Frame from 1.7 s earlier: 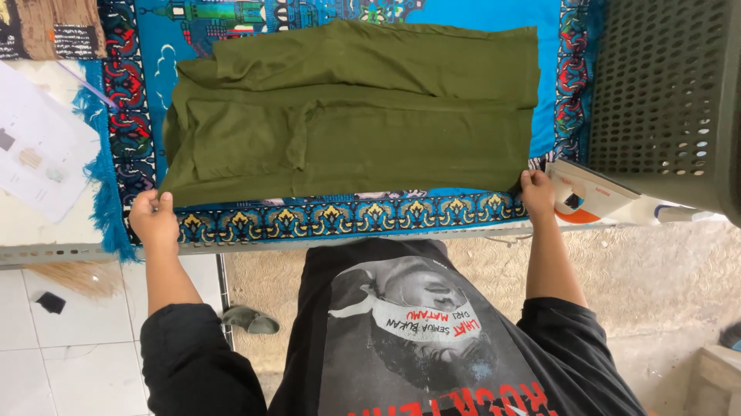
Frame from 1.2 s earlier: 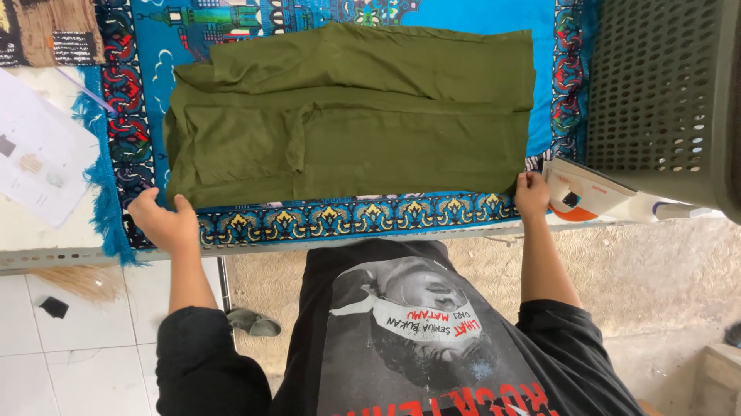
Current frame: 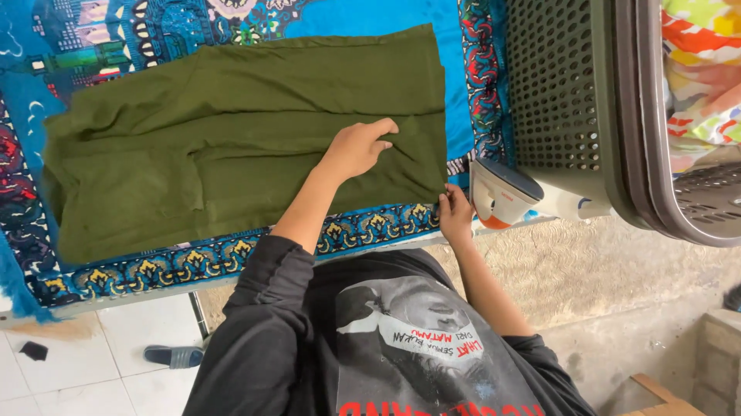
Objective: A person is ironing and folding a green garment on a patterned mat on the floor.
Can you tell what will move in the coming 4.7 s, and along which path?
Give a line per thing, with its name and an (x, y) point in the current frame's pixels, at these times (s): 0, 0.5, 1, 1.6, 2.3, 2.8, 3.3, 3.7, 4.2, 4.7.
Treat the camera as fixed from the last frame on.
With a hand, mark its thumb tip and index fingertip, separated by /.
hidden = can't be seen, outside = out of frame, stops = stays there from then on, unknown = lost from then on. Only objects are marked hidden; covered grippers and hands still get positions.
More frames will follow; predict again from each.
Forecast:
white spray bottle: (567, 205) (567, 205) (567, 205) (567, 205) (567, 205) (567, 205) (567, 205) (567, 205) (567, 205) (585, 209)
left hand: (386, 144)/(394, 140) (385, 116)/(393, 108) (376, 151)/(379, 139) (290, 226)/(282, 203) (121, 249)/(83, 241) (99, 256)/(86, 253) (91, 259)/(78, 261) (103, 261)/(64, 264) (295, 246)/(288, 217) (223, 250)/(199, 227)
right hand: (444, 194)/(443, 186) (444, 181)/(446, 181) (449, 181)/(451, 173) (385, 200)/(385, 173) (408, 192)/(420, 160) (472, 241)/(480, 249) (482, 236)/(519, 230) (543, 250)/(572, 248) (576, 229)/(634, 206) (603, 193)/(630, 196)

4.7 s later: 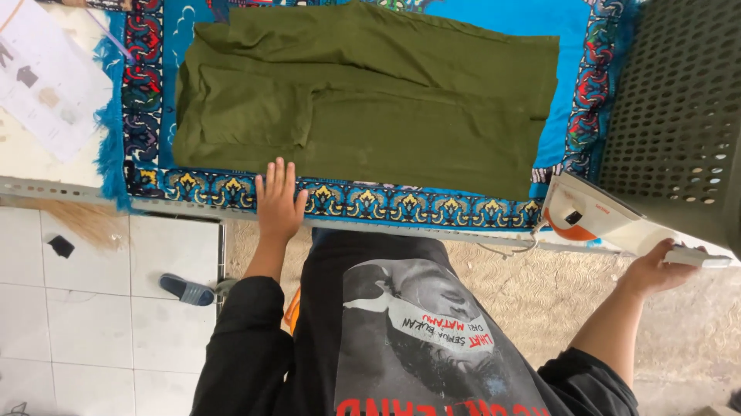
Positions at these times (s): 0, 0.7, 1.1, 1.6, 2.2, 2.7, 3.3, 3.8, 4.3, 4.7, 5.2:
white spray bottle: (660, 246) (414, 267) (408, 285) (334, 257) (265, 242) (375, 276) (424, 290) (572, 291) (638, 240) stops
left hand: (305, 190)/(291, 163) (335, 202)/(341, 175) (281, 197)/(287, 168) (188, 182)/(180, 156) (196, 165)/(179, 157) (186, 159)/(177, 151) (184, 154)/(149, 141) (339, 201)/(340, 169) (354, 209)/(355, 179) (355, 209)/(354, 180) (330, 208)/(327, 177)
right hand: (676, 238)/(706, 247) (405, 265)/(411, 254) (422, 272)/(424, 269) (331, 255)/(334, 247) (261, 247)/(263, 234) (380, 264)/(390, 258) (431, 276)/(441, 276) (602, 285)/(614, 291) (655, 230)/(690, 243) (580, 270)/(601, 269) (565, 212)/(573, 219)

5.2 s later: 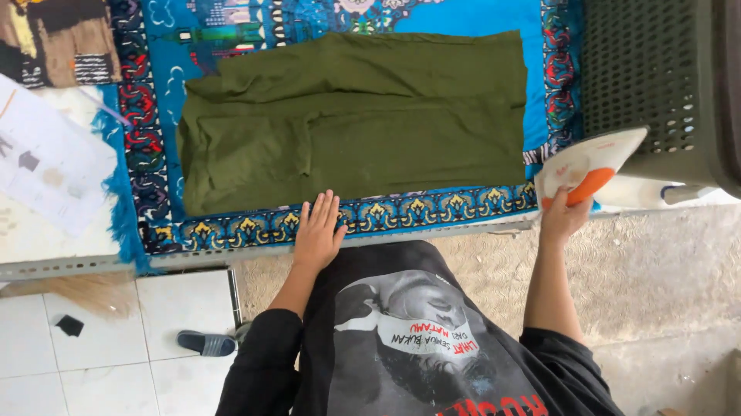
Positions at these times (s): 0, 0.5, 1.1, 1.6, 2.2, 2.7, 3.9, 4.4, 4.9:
white and orange iron: (585, 171) (385, 179) (388, 166) (418, 222) (410, 223) (395, 176) (411, 193) (496, 178) (492, 185)
left hand: (348, 225)/(339, 196) (362, 215)/(362, 185) (359, 220)/(364, 193) stops
right hand: (567, 184)/(576, 189) (389, 177)/(397, 187) (387, 165)/(405, 171) (427, 239)/(433, 230) (418, 241)/(424, 230) (402, 187)/(407, 179) (419, 206)/(428, 195) (501, 188)/(504, 183) (494, 193)/(506, 187)

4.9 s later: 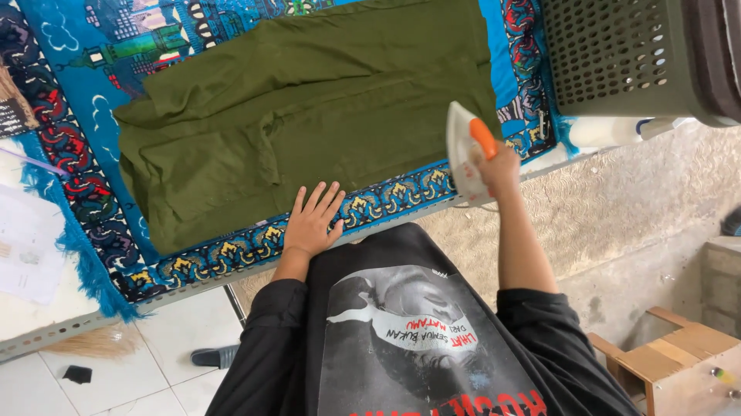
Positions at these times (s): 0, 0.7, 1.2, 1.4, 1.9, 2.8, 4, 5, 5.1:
white and orange iron: (472, 150) (442, 148) (434, 157) (452, 120) (421, 119) (404, 156) (432, 160) (412, 135) (424, 128)
right hand: (475, 158)/(486, 150) (458, 160)/(456, 143) (456, 163)/(441, 154) (470, 122)/(464, 106) (439, 124)/(429, 109) (422, 158)/(409, 152) (444, 169)/(442, 153) (426, 141)/(425, 129) (437, 137)/(440, 121)

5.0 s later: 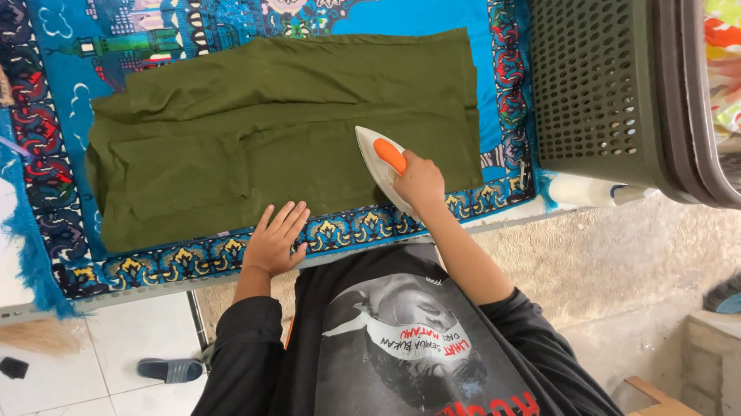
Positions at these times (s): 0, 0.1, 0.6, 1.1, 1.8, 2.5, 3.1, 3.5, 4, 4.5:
white and orange iron: (387, 168) (401, 162) (448, 170) (406, 196) (379, 179) (284, 211) (219, 229) (197, 239) (221, 242) (221, 250)
left hand: (306, 242)/(311, 210) (306, 242)/(311, 210) (305, 241)/(310, 210) (305, 242)/(310, 210) (304, 245)/(297, 209) (149, 259)/(134, 236) (135, 243)/(127, 237) (133, 247)/(125, 244) (123, 251)/(113, 244) (111, 248)/(113, 251)
right hand: (399, 175)/(401, 163) (411, 173)/(417, 157) (452, 178)/(459, 169) (417, 209)/(420, 193) (389, 190)/(388, 176) (299, 219)/(296, 213) (236, 235)/(234, 225) (212, 248)/(212, 231) (233, 254)/(238, 239) (229, 261)/(237, 245)

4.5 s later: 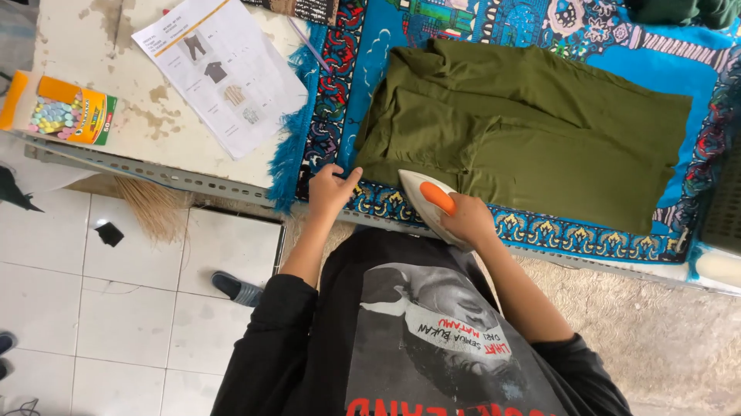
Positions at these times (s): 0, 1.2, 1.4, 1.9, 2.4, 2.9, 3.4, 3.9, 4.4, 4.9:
white and orange iron: (435, 206) (420, 194) (419, 192) (426, 212) (405, 215) (500, 216) (495, 197) (567, 235) (559, 238) (436, 194)
left hand: (357, 169)/(343, 173) (353, 171)/(344, 160) (353, 172)/(343, 161) (353, 172)/(343, 162) (352, 170)/(340, 162) (428, 206)/(428, 172) (453, 221)/(456, 189) (453, 222)/(458, 191) (388, 193)/(374, 167) (375, 191)/(364, 165)
right hand: (444, 217)/(446, 206) (429, 207)/(428, 198) (427, 205)/(428, 197) (435, 224)/(435, 218) (409, 230)/(409, 223) (499, 225)/(505, 222) (495, 204)/(506, 204) (569, 239)/(575, 239) (562, 249)/(563, 240) (437, 204)/(446, 195)

